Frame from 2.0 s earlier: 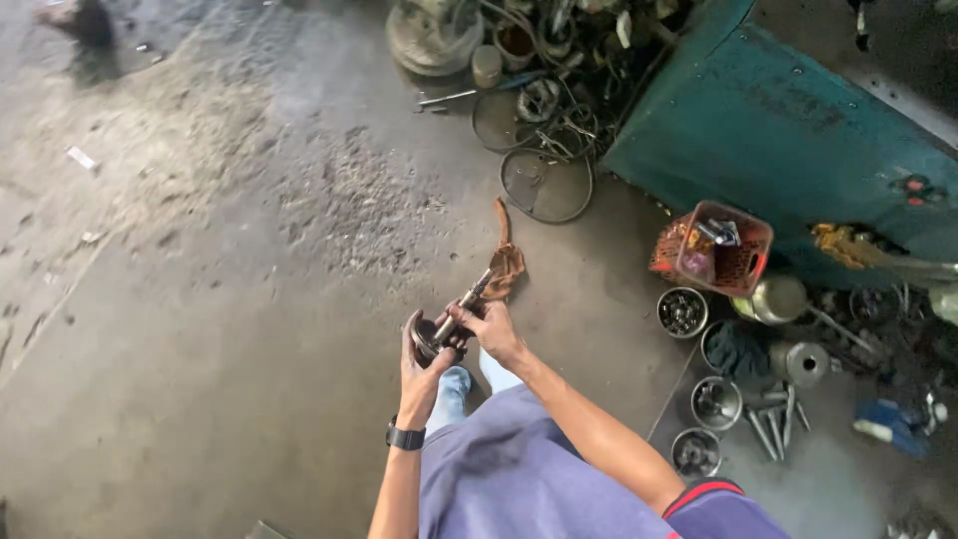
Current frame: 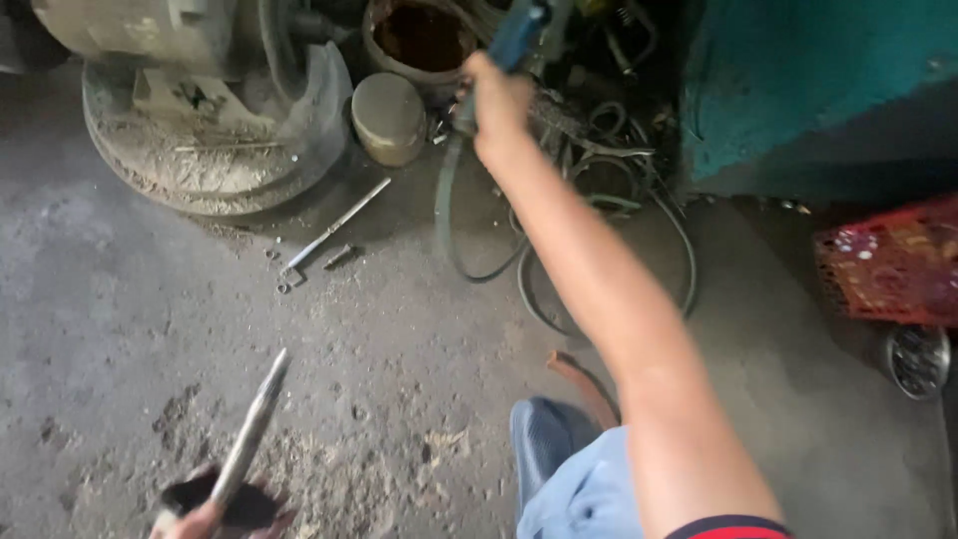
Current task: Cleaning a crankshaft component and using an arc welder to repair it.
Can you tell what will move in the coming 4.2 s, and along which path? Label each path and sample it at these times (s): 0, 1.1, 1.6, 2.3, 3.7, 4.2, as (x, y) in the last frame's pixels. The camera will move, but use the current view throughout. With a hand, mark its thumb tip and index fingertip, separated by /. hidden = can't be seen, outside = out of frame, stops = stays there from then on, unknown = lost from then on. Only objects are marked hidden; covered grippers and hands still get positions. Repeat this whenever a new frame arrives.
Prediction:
steel crankshaft half with disc: (237, 464) (107, 485) (169, 533) outside outside outside
blue-handled welding electrode holder: (506, 52) (702, 355) (668, 398) (668, 398) hidden hidden
slag-crusted metal ring with ground cable: (530, 149) (530, 149) (514, 162) (363, 358) outside (24, 490)
left hand: (227, 484)/(236, 454) (137, 480)/(134, 477) outside outside outside outside
right hand: (469, 62)/(479, 69) (673, 344)/(694, 343) (530, 158)/(552, 116) (406, 352)/(383, 299) outside (44, 484)/(21, 425)

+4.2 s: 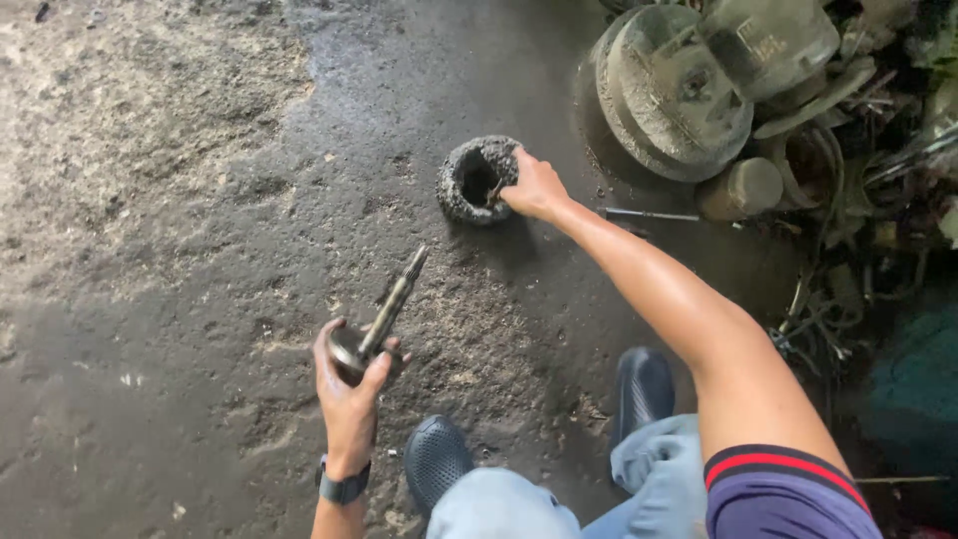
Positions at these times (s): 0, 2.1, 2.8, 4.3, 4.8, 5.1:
steel crankshaft half with disc: (376, 332) (534, 228) (299, 329) (503, 152) (463, 204) (465, 201)
blue-handled welding electrode holder: hidden hidden hidden (818, 467) (795, 425) (776, 388)
left hand: (385, 352)/(343, 314) (556, 278)/(477, 206) (308, 397)/(200, 293) (512, 213)/(493, 195) (465, 218)/(418, 184) (465, 217)/(423, 188)

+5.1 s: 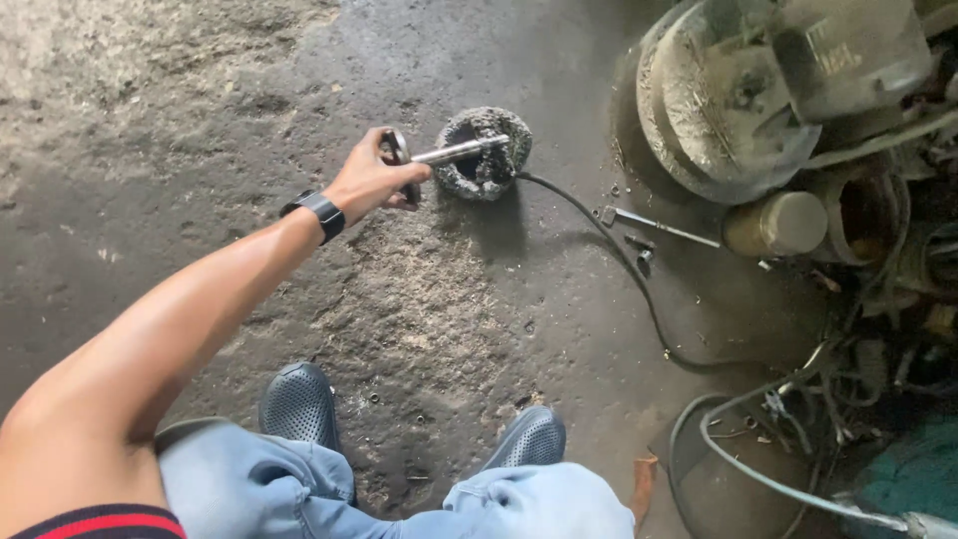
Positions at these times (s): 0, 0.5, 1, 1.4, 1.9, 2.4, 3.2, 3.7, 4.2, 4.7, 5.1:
steel crankshaft half with disc: (434, 157) (430, 154) (433, 148) (435, 147) (439, 145) (438, 145) (439, 142) (407, 141) (432, 146) stops
blue-handled welding electrode holder: (681, 428) (640, 310) (541, 317) (525, 312) (532, 313) (537, 318) (541, 316) (539, 314) (568, 330) (583, 328) (567, 324)
left hand: (425, 172)/(398, 134) (419, 168)/(411, 144) (418, 157)/(409, 133) (425, 160)/(403, 129) (429, 154)/(408, 128) (428, 158)/(412, 136) (425, 153)/(412, 129) (432, 156)/(415, 145) (422, 159)/(408, 133) (419, 171)/(400, 124) (417, 171)/(391, 128)

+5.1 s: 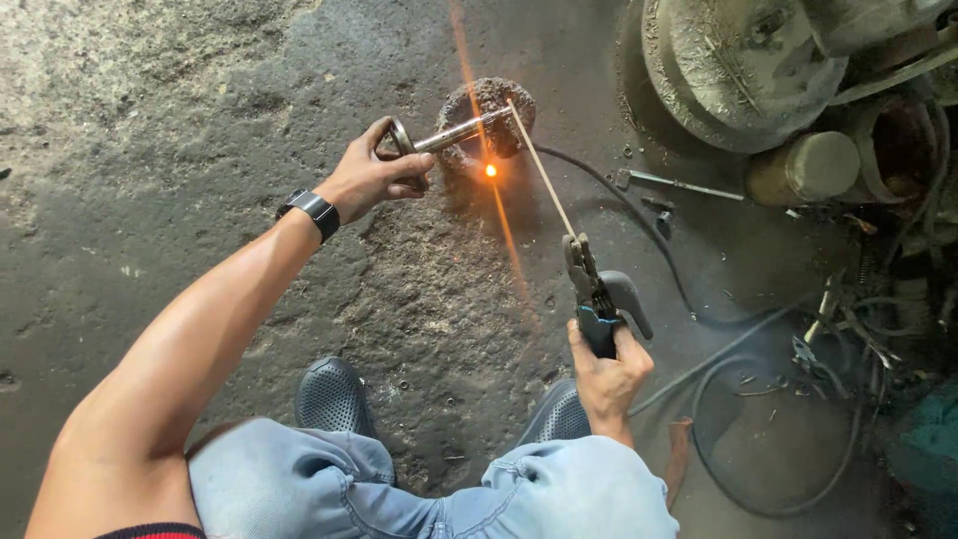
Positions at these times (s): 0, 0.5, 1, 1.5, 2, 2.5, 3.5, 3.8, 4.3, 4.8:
steel crankshaft half with disc: (437, 141) (438, 133) (436, 139) (435, 140) (436, 141) (417, 144) (436, 140) (435, 140) (435, 140) (402, 145)
left hand: (423, 162)/(391, 119) (425, 154)/(389, 109) (421, 162)/(383, 114) (421, 161)/(383, 119) (423, 161)/(387, 120) (425, 165)/(387, 114) (424, 159)/(389, 118) (424, 159)/(388, 118) (425, 160)/(387, 117) (421, 201)/(431, 148)

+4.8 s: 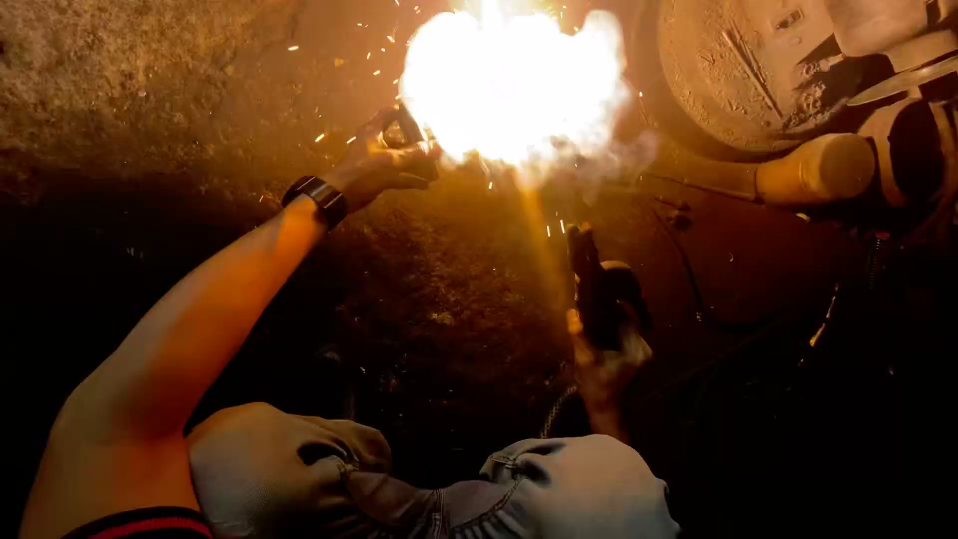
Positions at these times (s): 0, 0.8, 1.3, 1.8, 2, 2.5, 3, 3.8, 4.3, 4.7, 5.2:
steel crankshaft half with disc: (412, 135) (446, 130) (447, 129) (433, 129) (444, 130) (447, 131) (498, 116) (307, 149) (389, 208) stops
blue-handled welding electrode holder: (594, 296) (596, 295) (592, 293) (591, 291) (601, 297) (612, 305) (652, 354) (635, 332) stops
thin metal chipping rod: (696, 184) (696, 184) (696, 184) (696, 184) (696, 184) (696, 184) (696, 184) (677, 187) (703, 256) (479, 207) (471, 203)
left hand: (428, 192)/(441, 138) (437, 149)/(398, 107) (437, 148)/(404, 107) (437, 151)/(411, 108) (437, 152)/(404, 106) (438, 153)/(402, 107) (470, 131)/(455, 114) (290, 173)/(305, 179) (385, 212)/(373, 214) (388, 212)/(377, 225) (384, 207)/(378, 226)
right hand: (572, 313)/(603, 312) (574, 313)/(597, 311) (570, 314)/(593, 314) (572, 312)/(608, 309) (577, 314)/(601, 316) (596, 330)/(616, 322) (627, 369)/(632, 381) (711, 216)/(715, 211) (718, 247)/(702, 253) (487, 198)/(473, 193) (476, 192)/(463, 185)

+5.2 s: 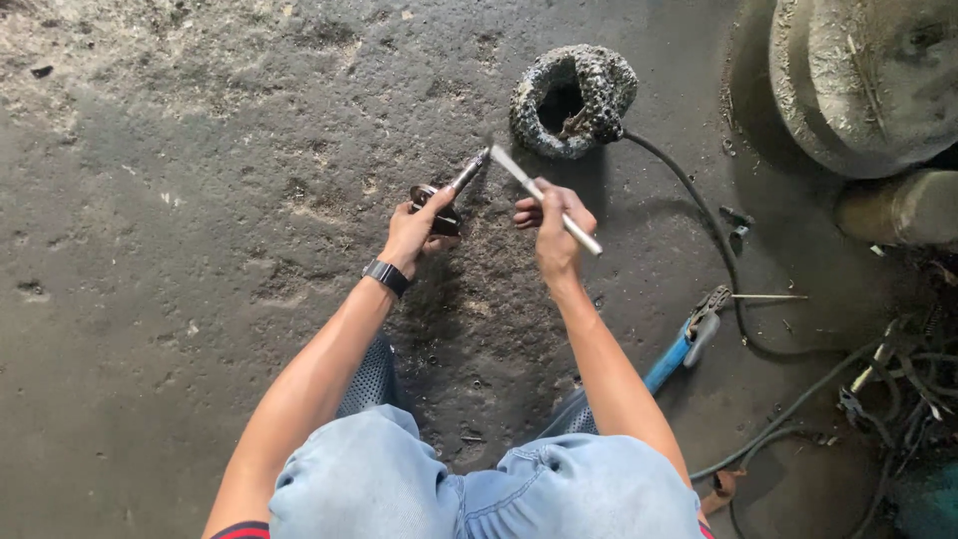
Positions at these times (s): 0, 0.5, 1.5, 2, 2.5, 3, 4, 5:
steel crankshaft half with disc: (454, 189) (448, 190) (429, 223) (443, 200) (479, 175) (487, 195) (547, 98) (524, 117)
blue-handled welding electrode holder: (681, 350) (681, 350) (681, 350) (681, 350) (681, 350) (681, 350) (689, 363) (703, 325)
thin metal chipping rod: (545, 199) (557, 210) (511, 304) stops
left hand: (445, 188)/(431, 205) (450, 197)/(429, 201) (424, 272)/(389, 193) (408, 228)/(445, 218) (422, 191)/(480, 219) (475, 231)/(471, 195) (537, 102)/(512, 83) (510, 125)/(493, 108)
right hand: (551, 188)/(536, 177) (558, 202)/(545, 190) (505, 289)/(506, 269) (495, 270)/(502, 239) (487, 246)/(492, 209) (478, 257)/(474, 225) (658, 376)/(680, 382) (663, 336)/(692, 329)

